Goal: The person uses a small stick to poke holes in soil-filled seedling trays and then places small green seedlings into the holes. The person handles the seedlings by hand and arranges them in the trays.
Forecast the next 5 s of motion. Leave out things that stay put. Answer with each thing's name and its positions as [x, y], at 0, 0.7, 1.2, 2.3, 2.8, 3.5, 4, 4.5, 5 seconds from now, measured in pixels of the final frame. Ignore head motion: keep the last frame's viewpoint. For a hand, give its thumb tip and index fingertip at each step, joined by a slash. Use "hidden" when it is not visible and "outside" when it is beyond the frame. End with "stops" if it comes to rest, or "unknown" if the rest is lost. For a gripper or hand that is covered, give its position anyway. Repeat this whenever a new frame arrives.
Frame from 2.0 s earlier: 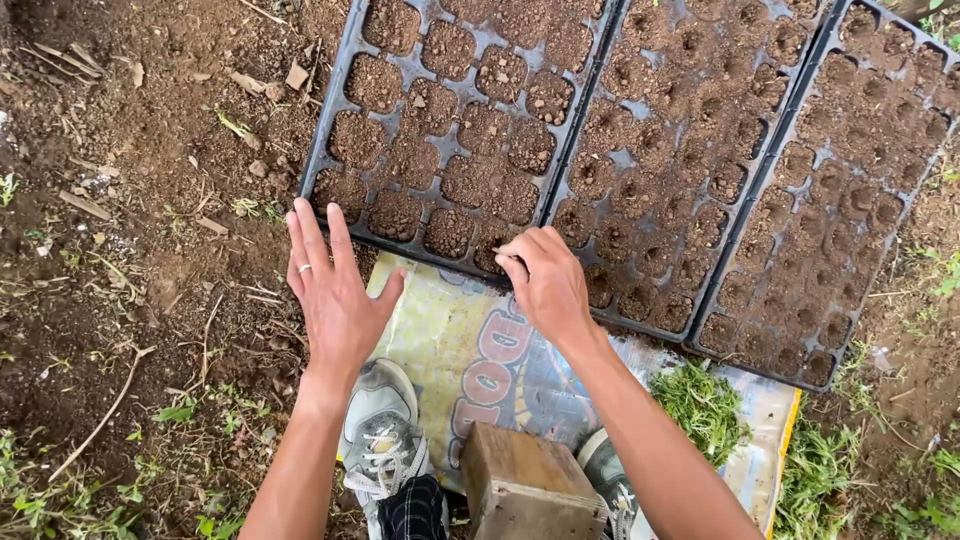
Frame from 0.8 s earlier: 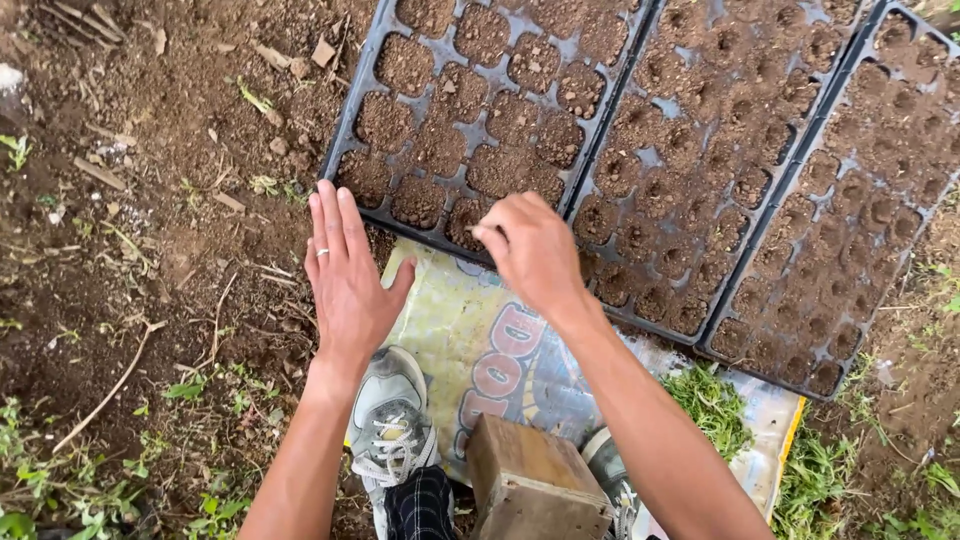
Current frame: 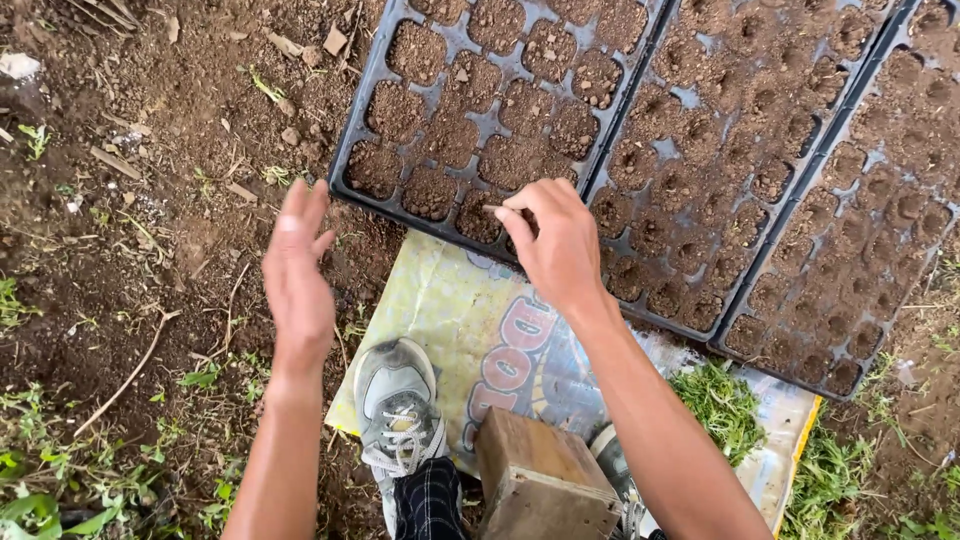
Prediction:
small wooden stick: [490, 208] [438, 188] [425, 201] [429, 191] [424, 202] [367, 170] [362, 182] [367, 167] [368, 177]
left hand: [296, 210]/[297, 173] [343, 227]/[323, 184] [402, 232]/[345, 141] stops
right hand: [500, 209]/[506, 216] [444, 189]/[453, 194] [429, 200]/[443, 207] [437, 190]/[450, 199] [428, 203]/[441, 207] [371, 166]/[381, 175] [364, 187]/[383, 190] [372, 171]/[387, 172] [370, 179]/[382, 185]

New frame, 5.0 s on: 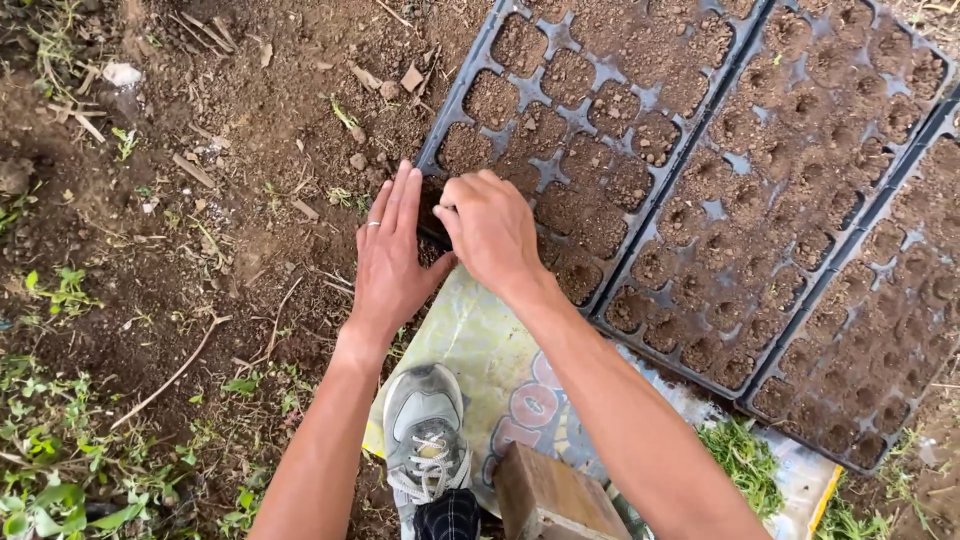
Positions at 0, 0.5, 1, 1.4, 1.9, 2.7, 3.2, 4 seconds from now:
small wooden stick: [439, 208] [450, 204] [633, 219] [612, 244] [607, 228] [605, 243] [621, 234] [567, 199]
left hand: [454, 263]/[417, 175] [455, 263]/[416, 174] [484, 267]/[430, 172] [499, 273]/[439, 176] stops
right hand: [440, 211]/[451, 218] [453, 205]/[460, 213] [647, 217]/[649, 223] [615, 247]/[619, 255] [614, 230]/[618, 238] [608, 243]/[618, 254] [632, 237]/[638, 242] [575, 195]/[580, 205]

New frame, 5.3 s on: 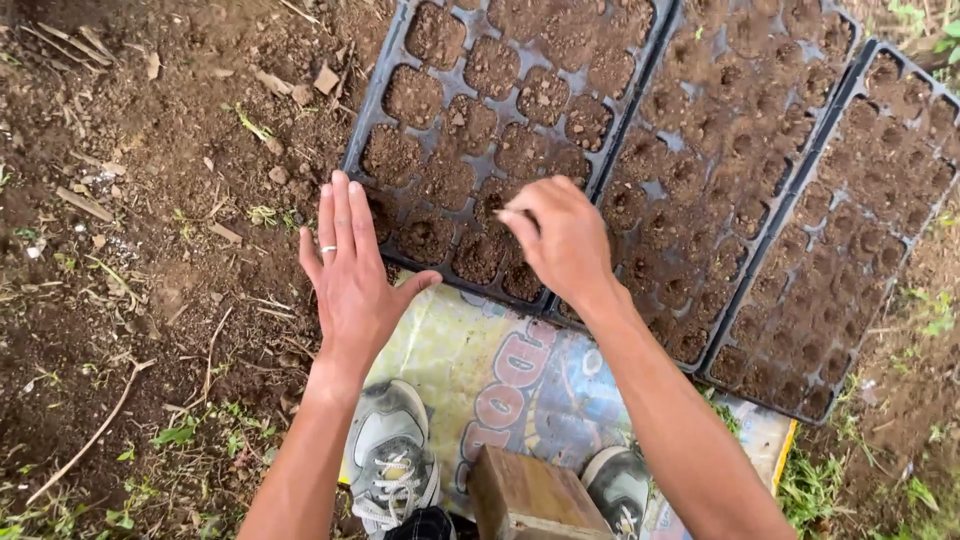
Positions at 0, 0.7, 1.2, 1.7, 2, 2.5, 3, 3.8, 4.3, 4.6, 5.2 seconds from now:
small wooden stick: [501, 213] [450, 188] [446, 186] [446, 180] [449, 184] [443, 188] [453, 177] [392, 151] [390, 156] [378, 163] [381, 157]
left hand: [440, 277]/[361, 187] [442, 280]/[360, 186] [440, 278]/[358, 187] [441, 276]/[358, 186] [441, 276]/[358, 186] [443, 277]/[358, 186] [441, 281]/[355, 185] [438, 278]/[356, 187] [437, 279]/[357, 186] [431, 278]/[354, 187] [420, 275]/[344, 190]
right hand: [503, 211]/[510, 223] [460, 179]/[462, 191] [449, 184]/[451, 189] [455, 174]/[459, 181] [459, 175]/[461, 184] [452, 185]/[456, 192] [462, 168]/[461, 180] [399, 133]/[400, 140] [390, 149]/[402, 158] [380, 151]/[399, 165] [380, 153]/[396, 169]

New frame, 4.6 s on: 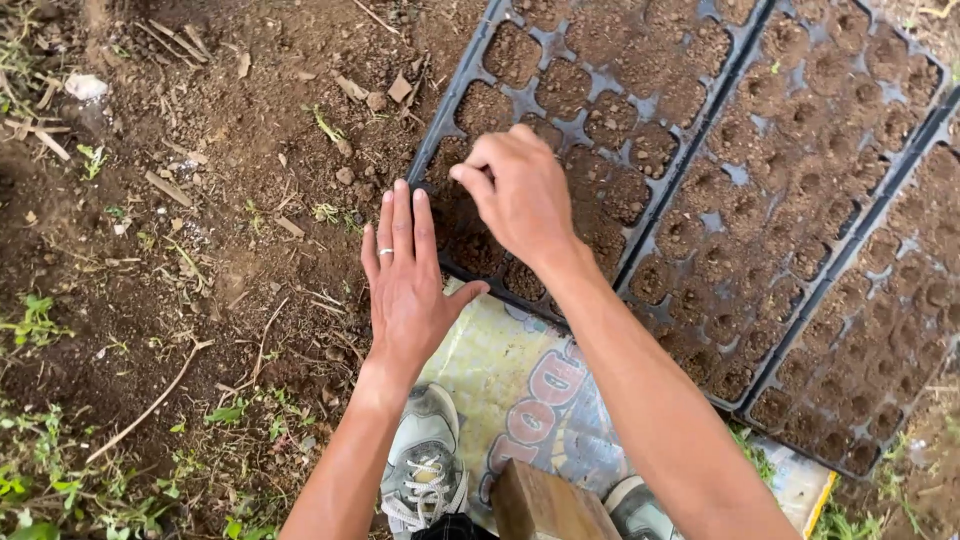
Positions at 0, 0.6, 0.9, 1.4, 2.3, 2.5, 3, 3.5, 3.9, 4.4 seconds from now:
small wooden stick: [453, 171] [456, 165] [464, 163] [584, 176] [640, 197] [657, 193] [643, 199] [641, 191] [651, 196] [648, 197]
left hand: [486, 286]/[425, 192] [476, 282]/[416, 194] [479, 281]/[418, 195] [460, 268]/[404, 198] [466, 270]/[415, 204] [461, 272]/[407, 207] [448, 254]/[385, 219] [444, 255]/[386, 220] [446, 255]/[385, 215] [477, 242]/[471, 209]
right hand: [457, 160]/[472, 174] [456, 161]/[470, 178] [465, 159]/[477, 176] [603, 164]/[607, 187] [637, 192]/[654, 204] [664, 187]/[677, 205] [645, 195]/[665, 214] [647, 188]/[658, 207] [661, 191]/[672, 204] [665, 189]/[669, 202]

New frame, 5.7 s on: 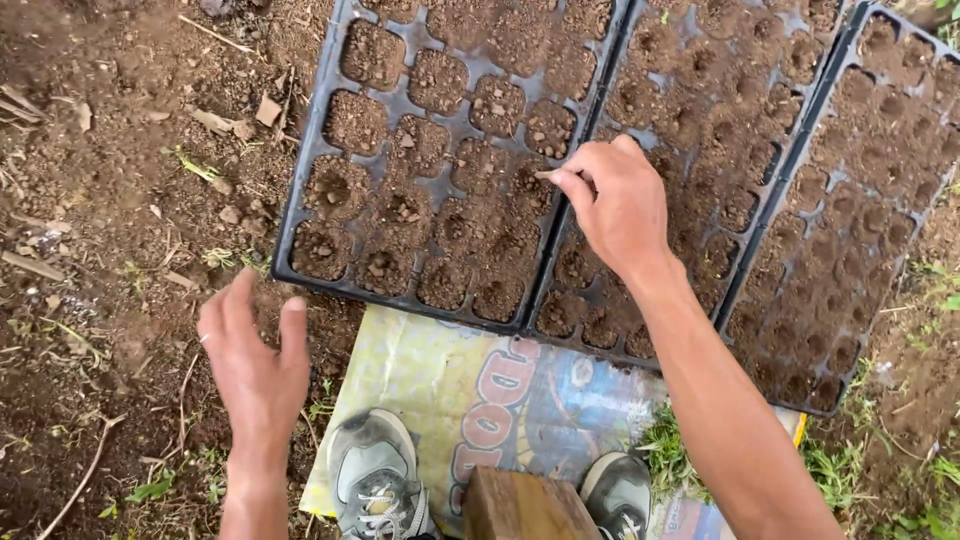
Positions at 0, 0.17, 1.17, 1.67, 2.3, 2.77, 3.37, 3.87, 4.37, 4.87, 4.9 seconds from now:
small wooden stick: [545, 174] [538, 186] [481, 168] [479, 170] [449, 135] [416, 138] [415, 142] [421, 147] [420, 129] [347, 123] [349, 120]
left hand: [293, 301]/[249, 272] [315, 294]/[268, 259] [213, 310]/[259, 270] [282, 301]/[260, 266] [314, 302]/[260, 263] [320, 302]/[256, 262] [318, 301]/[255, 262] [321, 304]/[256, 264] [309, 306]/[252, 265] stops
right hand: [551, 176]/[566, 194] [545, 186]/[560, 204] [492, 161]/[500, 183] [486, 166]/[504, 184] [464, 127]/[482, 147] [417, 137]/[444, 146] [418, 142]/[442, 145] [423, 143]/[455, 148] [433, 117]/[454, 131] [347, 114]/[369, 123] [353, 109]/[376, 121]

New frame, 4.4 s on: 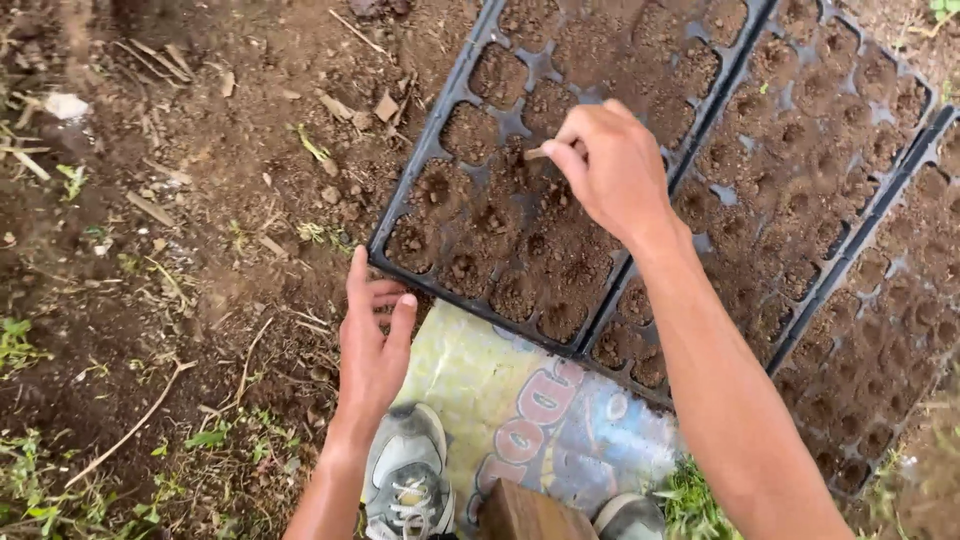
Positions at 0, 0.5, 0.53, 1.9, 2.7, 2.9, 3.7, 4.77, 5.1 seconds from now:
small wooden stick: [535, 153] [469, 136] [472, 133] [473, 135] [670, 159] [653, 173] [650, 173] [612, 147] [609, 145]
right hand: [549, 144]/[568, 160] [470, 128]/[490, 139] [478, 124]/[497, 139] [478, 130]/[487, 157] [690, 152]/[694, 175] [665, 164]/[678, 189] [655, 167]/[685, 190] [622, 140]/[630, 157] [631, 129]/[630, 156]

